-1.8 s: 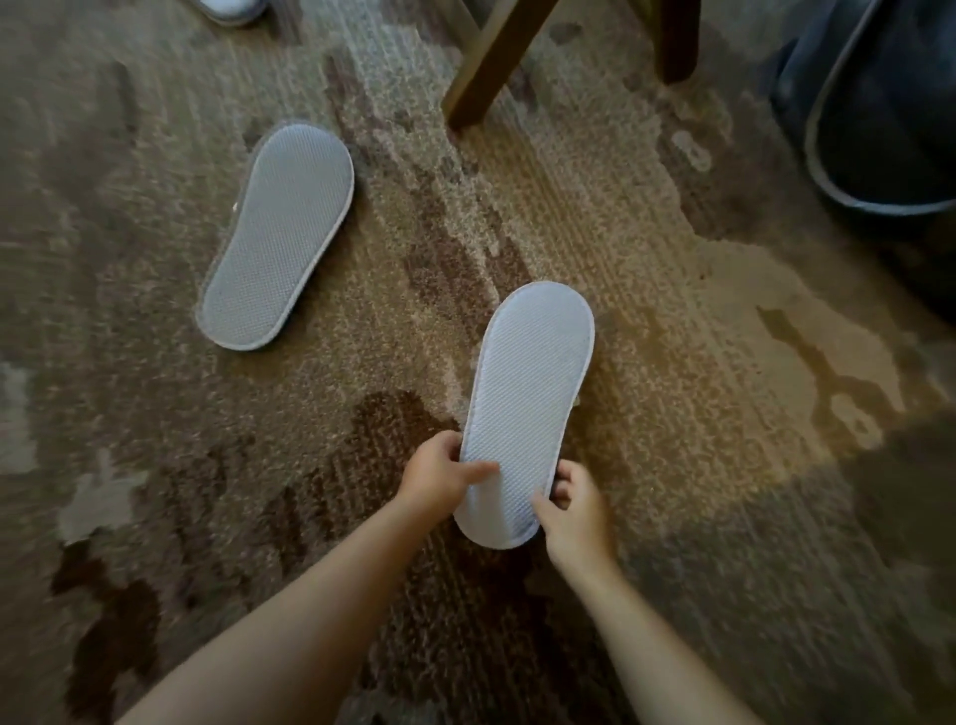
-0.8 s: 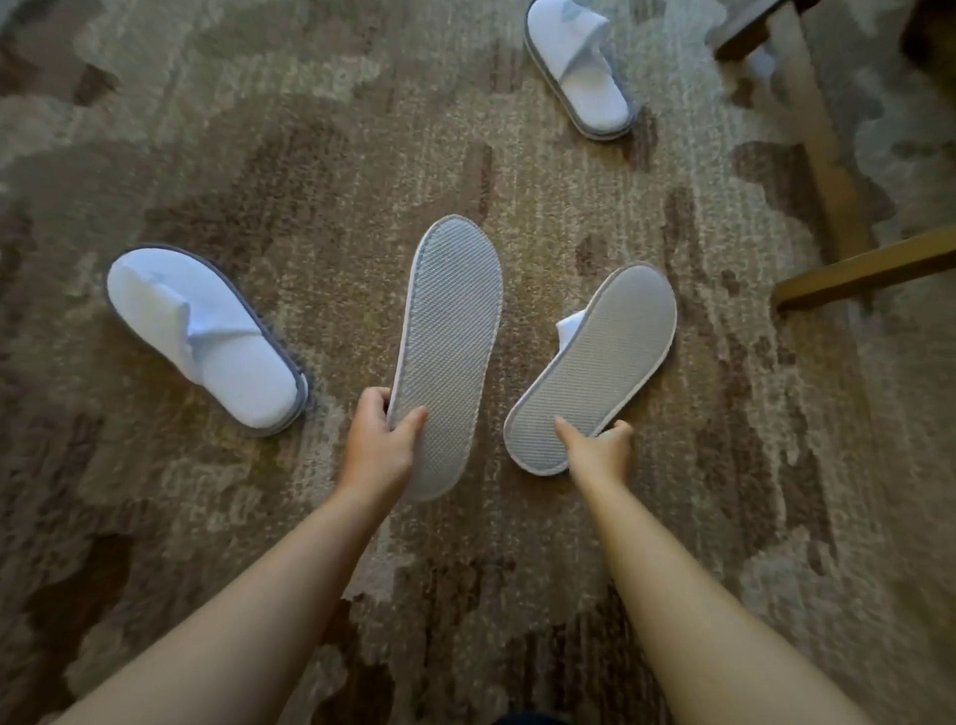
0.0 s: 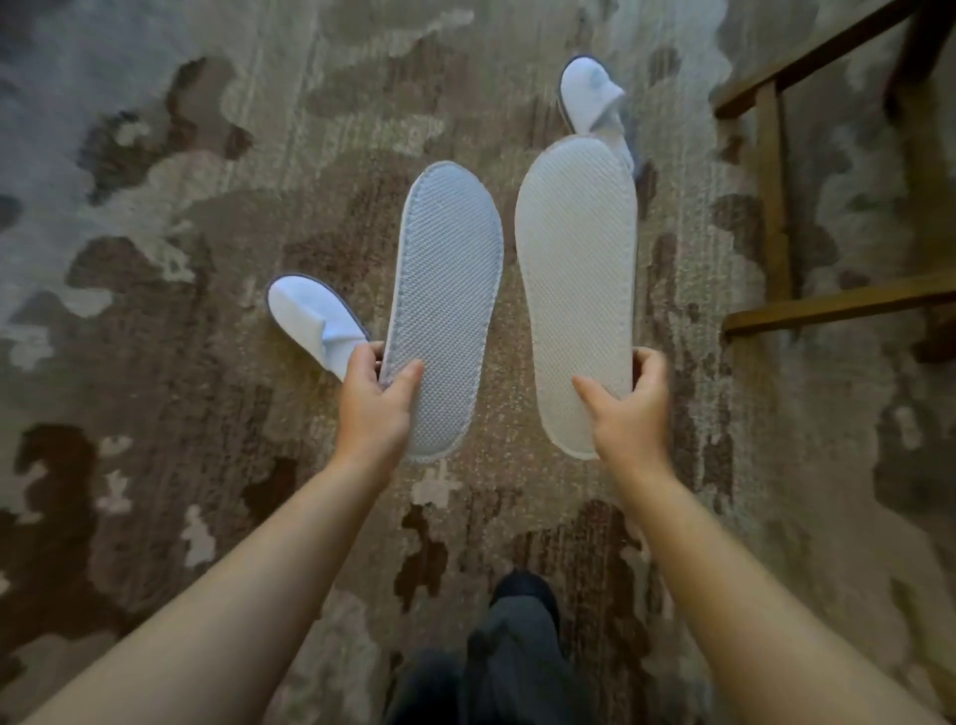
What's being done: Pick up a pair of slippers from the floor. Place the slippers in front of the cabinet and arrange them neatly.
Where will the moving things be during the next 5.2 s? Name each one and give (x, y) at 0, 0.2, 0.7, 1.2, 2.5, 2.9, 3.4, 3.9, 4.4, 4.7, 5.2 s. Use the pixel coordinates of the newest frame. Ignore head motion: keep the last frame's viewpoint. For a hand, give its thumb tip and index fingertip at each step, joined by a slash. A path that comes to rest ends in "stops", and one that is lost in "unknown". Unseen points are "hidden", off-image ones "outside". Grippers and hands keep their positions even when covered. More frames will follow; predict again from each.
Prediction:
white slipper with grey trim: (442, 309) (464, 4) hidden hidden hidden hidden hidden hidden outside outside outside
white slipper with grey trim: (578, 296) (836, 43) hidden hidden hidden hidden hidden outside outside outside outside
left hand: (413, 351)/(407, 347) (365, 169)/(344, 141) unknown
right hand: (578, 368)/(613, 350) (839, 240)/outside unknown

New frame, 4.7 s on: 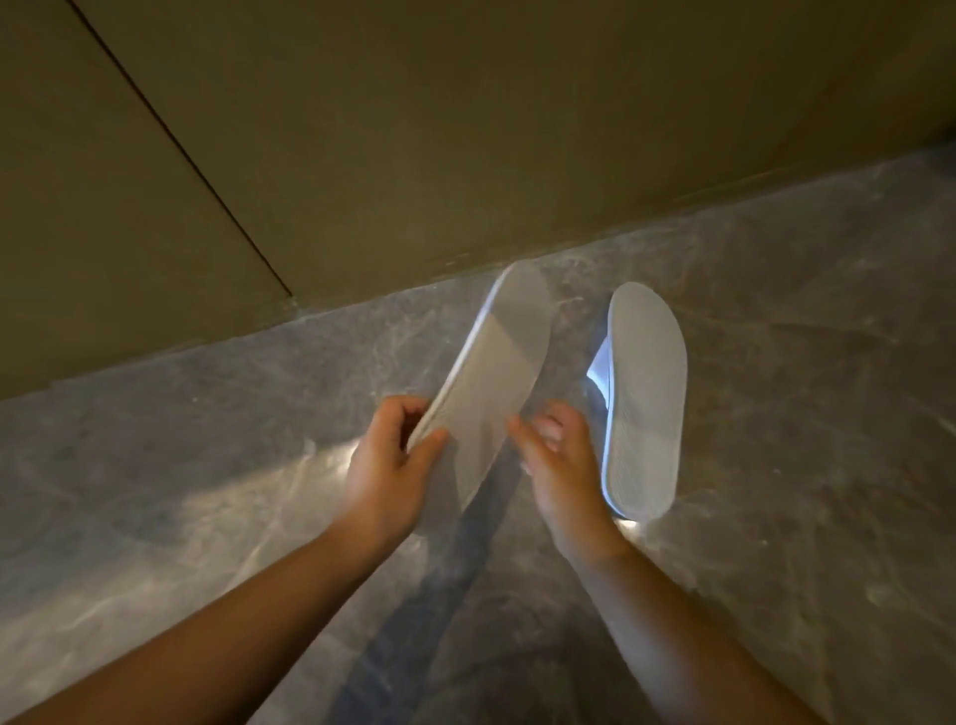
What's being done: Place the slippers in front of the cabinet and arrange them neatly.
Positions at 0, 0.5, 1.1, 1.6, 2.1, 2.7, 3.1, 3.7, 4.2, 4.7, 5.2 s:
white slipper with grey trim: (485, 392) (372, 422) (411, 438) (414, 417) (418, 400) (429, 404) (429, 404) (422, 406) (405, 408) (380, 410) (337, 425)
white slipper with grey trim: (642, 401) (642, 401) (642, 401) (642, 401) (642, 401) (635, 372) (425, 343) (283, 460) (276, 457) stops
left hand: (443, 425)/(442, 413) (362, 493)/(313, 420) (335, 518)/(316, 454) (334, 547)/(299, 465) (332, 550)/(297, 467) (425, 508)/(410, 452) (435, 448)/(424, 429) (284, 551)/(241, 520) (320, 581)/(324, 496) (328, 570)/(313, 478) (328, 566)/(313, 480)
right hand: (501, 421)/(525, 410) (426, 438)/(424, 400) (440, 440)/(460, 415) (410, 509)/(466, 436) (430, 479)/(485, 421) (619, 456)/(630, 456) (472, 450)/(484, 431) (445, 513)/(486, 451) (416, 495)/(468, 421) (407, 499)/(459, 421) (392, 512)/(443, 430)

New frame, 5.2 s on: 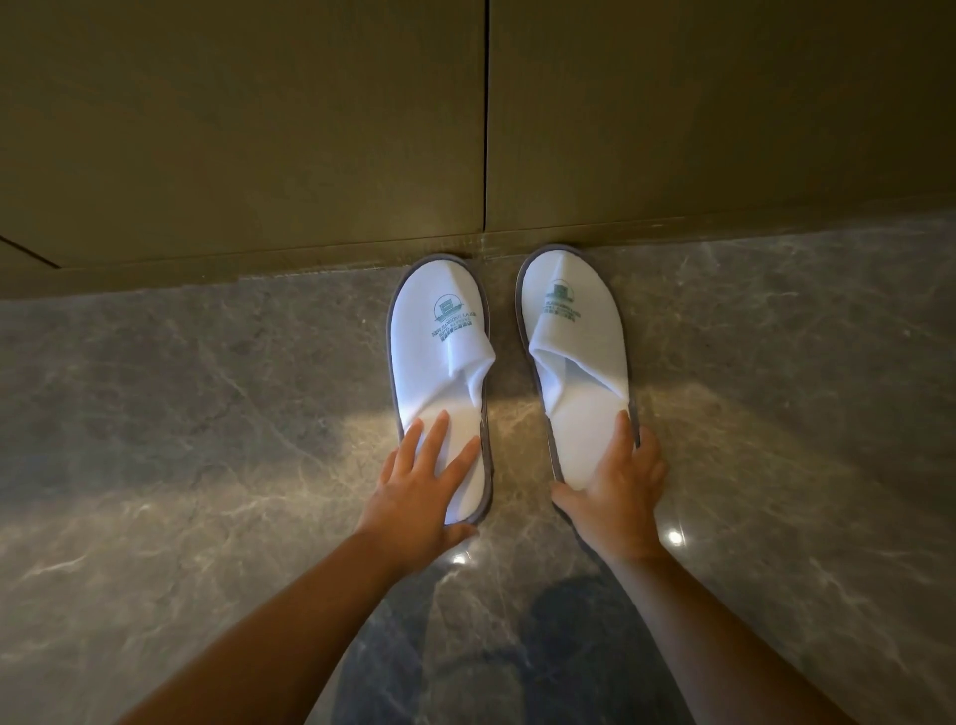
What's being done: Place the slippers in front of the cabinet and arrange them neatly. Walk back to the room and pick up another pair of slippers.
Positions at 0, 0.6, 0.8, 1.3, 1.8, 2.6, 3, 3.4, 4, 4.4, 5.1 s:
white slipper with grey trim: (578, 381) (581, 380) (571, 355) stops
left hand: (479, 523)/(474, 431) (483, 522)/(475, 428) (462, 477)/(439, 418) unknown
right hand: (549, 484)/(619, 410) (549, 476)/(624, 409) (585, 452)/(610, 420) unknown

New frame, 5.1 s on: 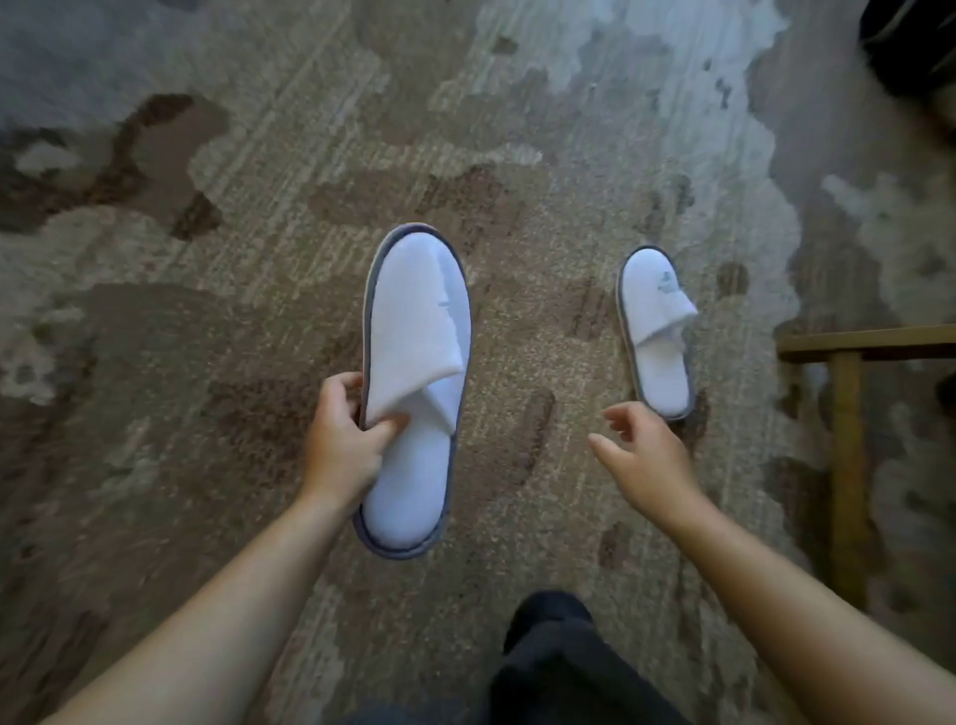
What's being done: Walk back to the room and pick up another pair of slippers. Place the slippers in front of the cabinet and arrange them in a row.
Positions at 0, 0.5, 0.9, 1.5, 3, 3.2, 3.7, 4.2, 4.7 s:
white slipper with grey trim: (415, 389) (563, 343) (549, 335) hidden hidden hidden hidden hidden hidden
left hand: (406, 410)/(375, 374) (561, 351)/(539, 327) (546, 339)/(526, 315) unknown
right hand: (585, 431)/(598, 411) (651, 388)/(694, 383) (665, 382)/(682, 383) unknown

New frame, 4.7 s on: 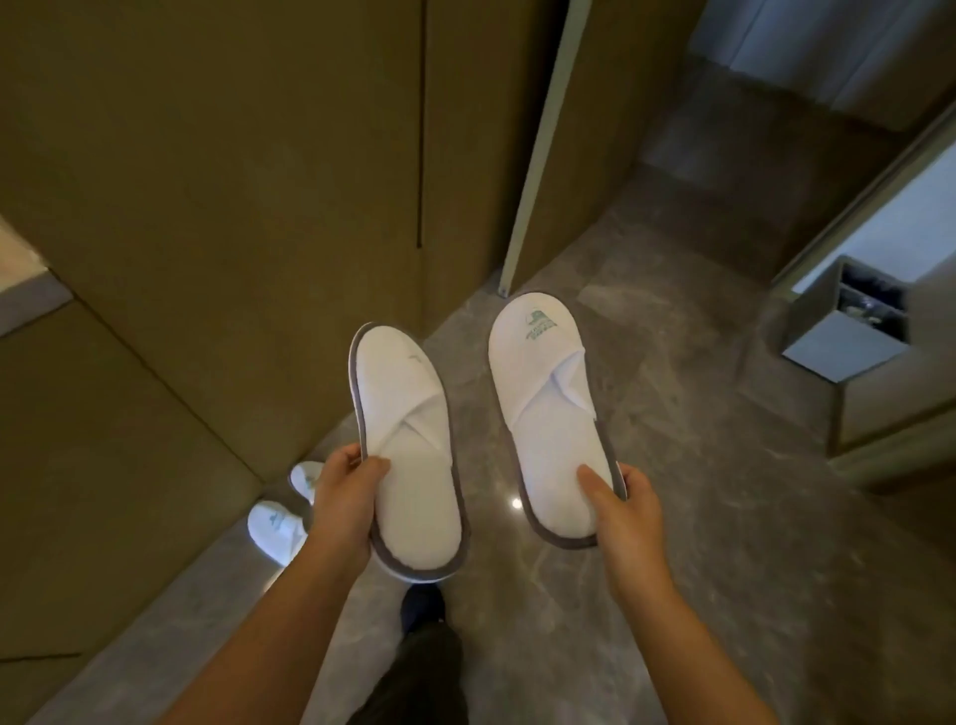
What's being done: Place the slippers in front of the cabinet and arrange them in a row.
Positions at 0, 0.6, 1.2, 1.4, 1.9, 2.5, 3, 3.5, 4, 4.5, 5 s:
white slipper with grey trim: (408, 451) (418, 369) (416, 426) stops
white slipper with grey trim: (551, 417) (477, 339) (441, 389) (435, 391) (383, 436) (379, 456) stops
left hand: (385, 456)/(385, 448) (409, 374)/(406, 372) (411, 435)/(405, 431) (414, 417)/(403, 420) (388, 447)/(377, 448) (408, 483)/(388, 457) (416, 477)/(393, 456) (417, 476)/(404, 453) stops
right hand: (578, 464)/(591, 459) (495, 349)/(497, 351) (456, 397)/(455, 396) (450, 403)/(450, 402) (414, 436)/(412, 429) (420, 458)/(418, 435) stops

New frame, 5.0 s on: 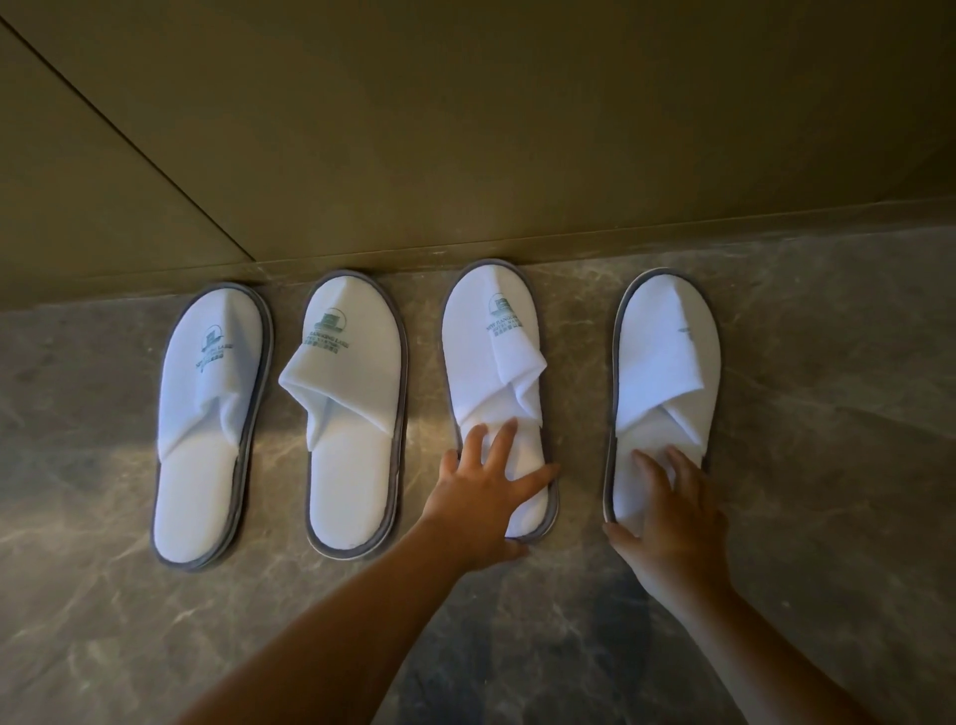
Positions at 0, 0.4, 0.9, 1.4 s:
white slipper with grey trim: (663, 402) (662, 403) (648, 388) (631, 388)
left hand: (534, 540)/(552, 456) (530, 539)/(548, 452) (526, 541)/(532, 438) (525, 541)/(531, 439)
right hand: (597, 515)/(631, 445) (582, 511)/(661, 434) (602, 498)/(653, 417) (594, 503)/(633, 421)

